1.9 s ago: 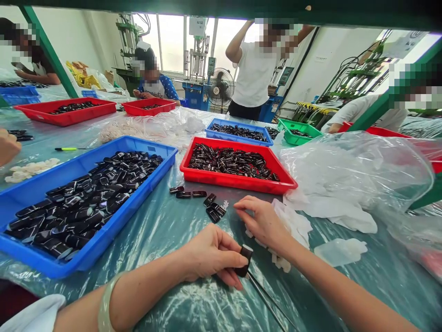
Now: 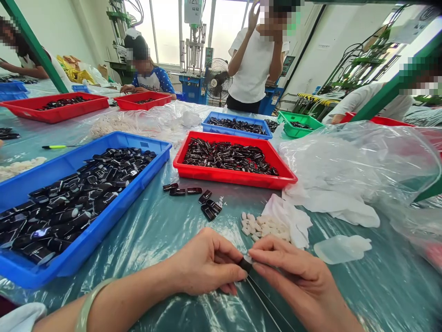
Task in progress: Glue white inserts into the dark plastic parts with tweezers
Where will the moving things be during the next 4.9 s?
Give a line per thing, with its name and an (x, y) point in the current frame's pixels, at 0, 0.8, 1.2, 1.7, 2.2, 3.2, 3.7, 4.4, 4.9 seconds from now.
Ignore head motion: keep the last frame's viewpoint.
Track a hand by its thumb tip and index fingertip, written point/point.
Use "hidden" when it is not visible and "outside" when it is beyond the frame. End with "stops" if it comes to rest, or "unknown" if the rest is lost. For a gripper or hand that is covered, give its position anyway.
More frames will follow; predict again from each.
dark plastic part: (178, 192) (178, 192) (178, 192) (178, 192) (178, 192) (178, 192) (192, 205) (219, 228) (220, 229)
left hand: (252, 280)/(245, 276) (251, 272)/(244, 278) (248, 270)/(243, 280) (249, 244)/(247, 270) (251, 255)/(245, 270) (151, 156)/(155, 153) (191, 206)/(199, 201) (224, 223)/(219, 214) (226, 227)/(221, 215)
right hand: (256, 261)/(244, 254) (254, 264)/(240, 259) (252, 263)/(237, 257) (257, 256)/(246, 239) (254, 258)/(242, 245) (247, 267)/(235, 247) (249, 267)/(234, 248) (246, 266)/(231, 249) (244, 267)/(230, 250)

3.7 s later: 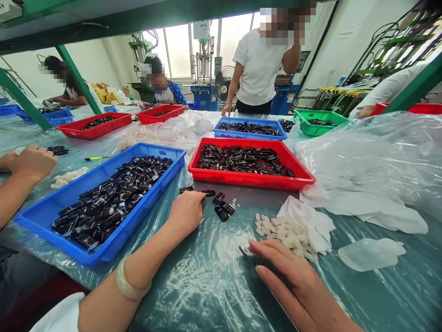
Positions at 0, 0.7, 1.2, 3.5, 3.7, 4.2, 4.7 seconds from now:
dark plastic part: (206, 205) (231, 226) (233, 227) (232, 231) (235, 233) (252, 250) (258, 266)
metal tweezers: (257, 271) (257, 271) (257, 271) (278, 258) (291, 246) (344, 230) (331, 245)
left hand: (205, 206)/(212, 202) (236, 221)/(231, 213) (237, 225)/(233, 215) (240, 221)/(236, 216) (245, 235)/(240, 218) (258, 266)/(256, 247) (258, 282)/(266, 267)
right hand: (262, 263)/(246, 245) (259, 263)/(244, 247) (258, 265)/(243, 247) (268, 252)/(278, 265) (275, 241)/(272, 236) (300, 232)/(296, 230) (289, 252)/(288, 246)

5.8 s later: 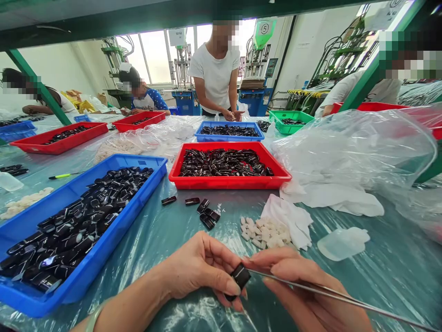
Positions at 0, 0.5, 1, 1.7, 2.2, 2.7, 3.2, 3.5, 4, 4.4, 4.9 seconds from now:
dark plastic part: (239, 279) (239, 277) (239, 278) (243, 270) (245, 273) (249, 277) stops
metal tweezers: (325, 294) (315, 255) (308, 244) (301, 233) (292, 237) (285, 240) (282, 239) stops
left hand: (241, 291)/(249, 282) (241, 292)/(249, 278) (241, 293)/(247, 272) (248, 294)/(252, 264) (251, 299)/(256, 267) (252, 302)/(257, 269) (253, 303)/(258, 271) (253, 303)/(259, 271) stops
right hand: (270, 280)/(275, 279) (275, 258)/(279, 256) (273, 251)/(273, 243) (278, 231)/(276, 237) (273, 233)/(272, 248) (265, 238)/(266, 257) (262, 238)/(262, 257) (260, 239)/(261, 257) (260, 239)/(260, 258) stops

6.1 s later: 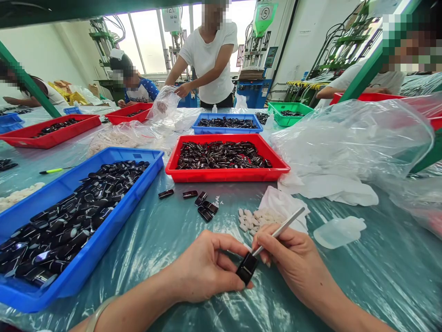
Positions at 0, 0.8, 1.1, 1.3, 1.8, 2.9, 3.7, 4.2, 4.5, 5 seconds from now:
dark plastic part: (247, 268) (247, 268) (247, 269) (247, 269) (247, 267) (252, 276) (249, 266) stops
metal tweezers: (279, 231) (279, 231) (279, 231) (279, 231) (297, 222) hidden (269, 293) stops
small white insert: hidden hidden hidden hidden (250, 248) (254, 258) (256, 257) (255, 257) (255, 255) (251, 253)
left hand: (250, 293)/(258, 263) (249, 292)/(258, 264) (249, 293)/(258, 265) (250, 294)/(258, 265) (252, 291)/(260, 264) (254, 287)/(262, 270) (254, 283)/(262, 263) (250, 279)/(258, 263) stops
right hand: (257, 230)/(256, 250) (257, 231)/(256, 251) (257, 230)/(256, 250) (258, 230)/(257, 250) (273, 219)/(287, 243) (263, 261)/(247, 259) (267, 258)/(257, 261) (267, 256)/(257, 260) (265, 258)/(256, 253) (258, 261)/(256, 269)

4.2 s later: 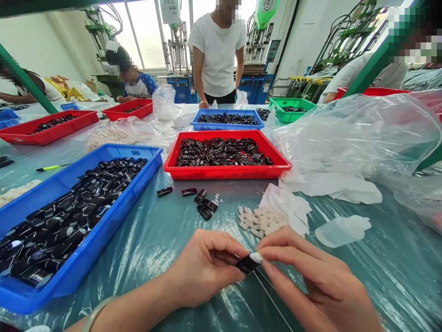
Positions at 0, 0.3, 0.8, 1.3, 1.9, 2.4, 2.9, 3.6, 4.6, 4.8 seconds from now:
dark plastic part: (247, 265) (247, 264) (246, 265) (241, 249) (243, 256) (242, 257) (246, 262) (249, 266) (253, 274) (253, 275)
translucent glue bottle: (341, 231) (341, 231) (341, 231) (341, 231) (317, 216) (268, 219) (268, 227) (272, 234) (277, 243) (278, 244)
left hand: (250, 280)/(259, 263) (251, 280)/(258, 264) (251, 281)/(258, 264) (251, 270)/(249, 251) (255, 284)/(248, 253) (250, 286)/(246, 254) (255, 290)/(256, 262) (257, 293)/(255, 264) (259, 304)/(261, 273) (260, 308)/(263, 278)
right hand: (268, 257)/(257, 261) (266, 259)/(256, 254) (258, 261)/(256, 270) (347, 230)/(393, 198) (304, 226)/(303, 204) (286, 217)/(261, 205) (288, 218)/(263, 214) (292, 222)/(266, 220) (294, 234)/(268, 229) (295, 240)/(268, 233)

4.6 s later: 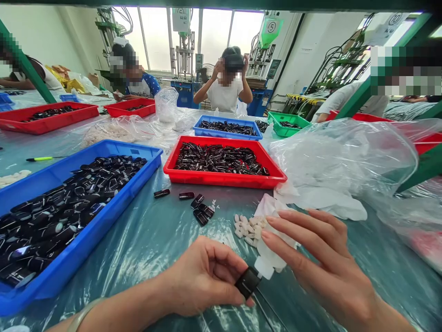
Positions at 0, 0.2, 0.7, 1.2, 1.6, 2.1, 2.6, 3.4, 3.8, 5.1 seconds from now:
dark plastic part: (248, 282) (248, 284) (248, 286) (249, 286) (248, 289) (248, 288) (249, 288) (249, 292) (249, 286) (243, 279)
translucent glue bottle: (273, 253) (273, 253) (270, 252) (268, 253) (267, 253) (271, 256) (273, 257) (268, 255) (274, 254) (317, 221)
left hand: (253, 313)/(256, 282) (254, 316)/(257, 287) (254, 318)/(256, 289) (255, 321)/(255, 291) (254, 318)/(255, 289) (251, 319)/(255, 287) (255, 321)/(257, 291) (254, 322)/(256, 294) (252, 316)/(252, 283) (251, 300)/(242, 274)
right hand: (290, 244)/(265, 238) (291, 251)/(265, 241) (291, 253)/(261, 241) (289, 255)/(262, 242) (281, 239)/(262, 238) (284, 243)/(263, 240) (289, 253)/(263, 246) (283, 241)/(262, 240) (289, 239)/(268, 238) (308, 221)/(311, 218)

